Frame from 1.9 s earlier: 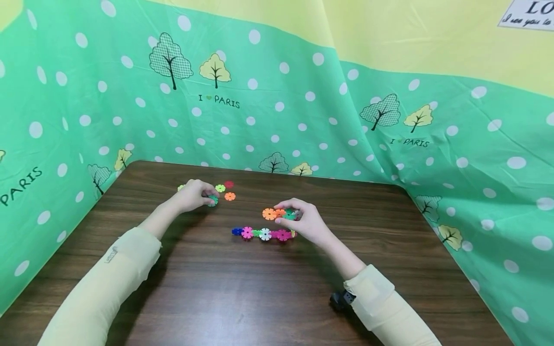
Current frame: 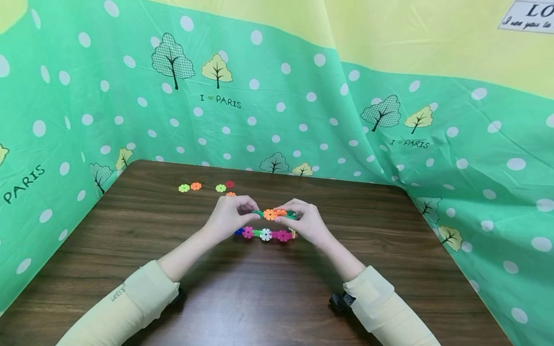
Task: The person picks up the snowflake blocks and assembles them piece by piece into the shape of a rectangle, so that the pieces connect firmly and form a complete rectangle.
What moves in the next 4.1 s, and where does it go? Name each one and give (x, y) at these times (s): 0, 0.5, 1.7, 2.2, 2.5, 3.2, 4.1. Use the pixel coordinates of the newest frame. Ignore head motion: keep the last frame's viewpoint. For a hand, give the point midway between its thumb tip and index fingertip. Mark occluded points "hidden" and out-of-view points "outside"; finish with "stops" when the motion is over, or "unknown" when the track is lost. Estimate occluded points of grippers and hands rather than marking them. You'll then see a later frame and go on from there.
left hand: (267, 216) (270, 217) (272, 218) (270, 214) (257, 202) (240, 196) (236, 206)

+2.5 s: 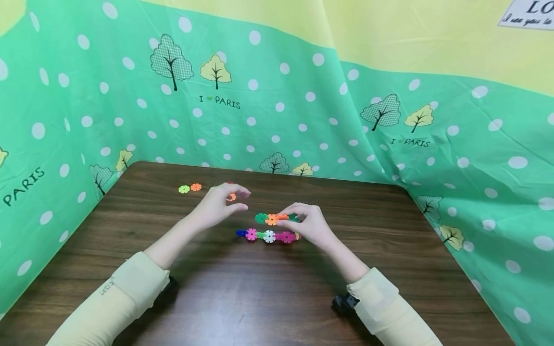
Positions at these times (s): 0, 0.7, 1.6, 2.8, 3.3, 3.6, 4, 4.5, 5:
orange snowflake block: (232, 197) (232, 197) (228, 204) (224, 204) (230, 205) (236, 206) (244, 209) (249, 213) (251, 216)
left hand: (256, 202) (240, 197) (236, 206) (235, 205) (241, 204) (245, 203) (252, 206) (256, 209) (258, 211)

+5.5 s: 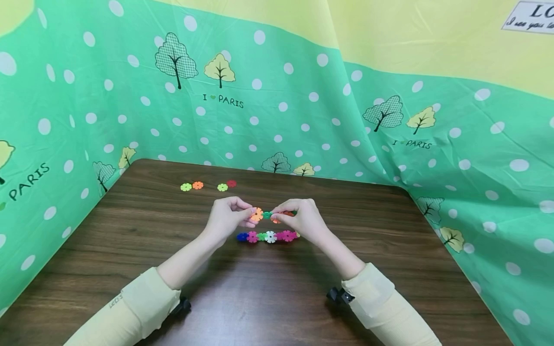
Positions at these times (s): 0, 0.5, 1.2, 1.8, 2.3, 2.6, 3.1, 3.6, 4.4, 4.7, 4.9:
lime yellow snowflake block: (222, 187) (222, 187) (222, 187) (222, 187) (222, 187) (222, 187) (223, 192) (220, 202) (221, 203) (229, 199) (236, 199)
left hand: (262, 210) (263, 210) (259, 202) (234, 188) (229, 186) (229, 189) (229, 193) (229, 202) (231, 204) (239, 199) (245, 198)

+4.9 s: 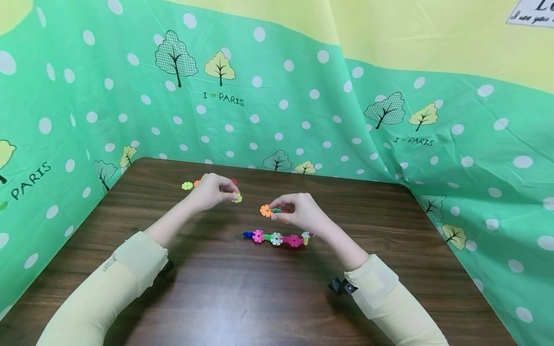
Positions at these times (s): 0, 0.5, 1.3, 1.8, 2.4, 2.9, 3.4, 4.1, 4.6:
multicolored snowflake block assembly: (289, 239) (289, 239) (289, 239) (288, 239) (288, 239) (287, 238) (287, 238) (293, 235) (300, 236)
dark green snowflake block: (276, 210) (277, 209) (275, 212) (273, 209) (274, 209) (273, 210) (274, 206) (285, 203) (292, 206)
orange snowflake block: (267, 210) (266, 210) (265, 212) (263, 211) (264, 211) (264, 211) (264, 206) (276, 202) (284, 201)
lime yellow snowflake block: (237, 198) (249, 203) (258, 208) (256, 207) (257, 207) (257, 207) (255, 202) (267, 198) (276, 197)
left hand: (246, 197) (256, 202) (264, 207) (263, 206) (263, 207) (264, 206) (260, 199) (242, 185) (243, 187)
right hand: (279, 215) (278, 212) (277, 214) (275, 212) (274, 211) (274, 211) (275, 208) (287, 204) (296, 202)

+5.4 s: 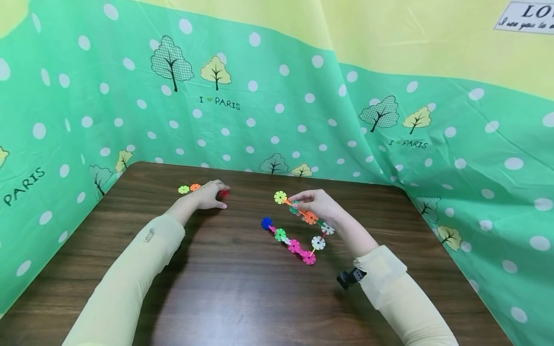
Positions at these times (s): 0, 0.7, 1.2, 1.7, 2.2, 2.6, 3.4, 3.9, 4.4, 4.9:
multicolored snowflake block assembly: (301, 242) (295, 250) (287, 255) (281, 260) (273, 261) (269, 262) (263, 263) (261, 263) (256, 265) (256, 265)
dark green snowflake block: (294, 210) (294, 218) (290, 223) (286, 228) (283, 229) (279, 230) stops
orange snowflake block: (288, 202) (291, 209) (290, 215) (286, 219) (284, 220) (280, 222) (273, 220) stops
lime yellow snowflake block: (280, 197) (285, 201) (285, 206) (282, 211) (282, 212) (278, 213) stops
red snowflake block: (223, 193) (219, 206) (218, 209) (218, 211) (232, 210) (247, 213) (258, 210) (258, 210) (263, 214) (265, 211)
left hand: (236, 198) (228, 208) (226, 214) (227, 218) (241, 214) (254, 214) (267, 212) (269, 214) (271, 215) (274, 215)
right hand: (300, 204) (302, 212) (300, 218) (296, 220) (293, 218) (288, 218) (282, 217) (281, 215) (283, 213) (285, 212)

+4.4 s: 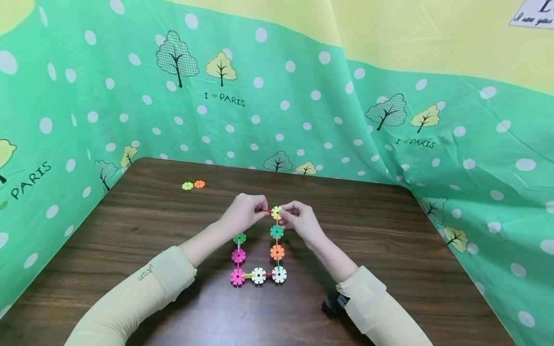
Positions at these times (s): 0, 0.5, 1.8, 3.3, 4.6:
orange snowflake block: (199, 184) (199, 184) (199, 184) (201, 187) (225, 196)
left hand: (275, 213) (278, 213) (257, 197) (210, 189) (236, 193)

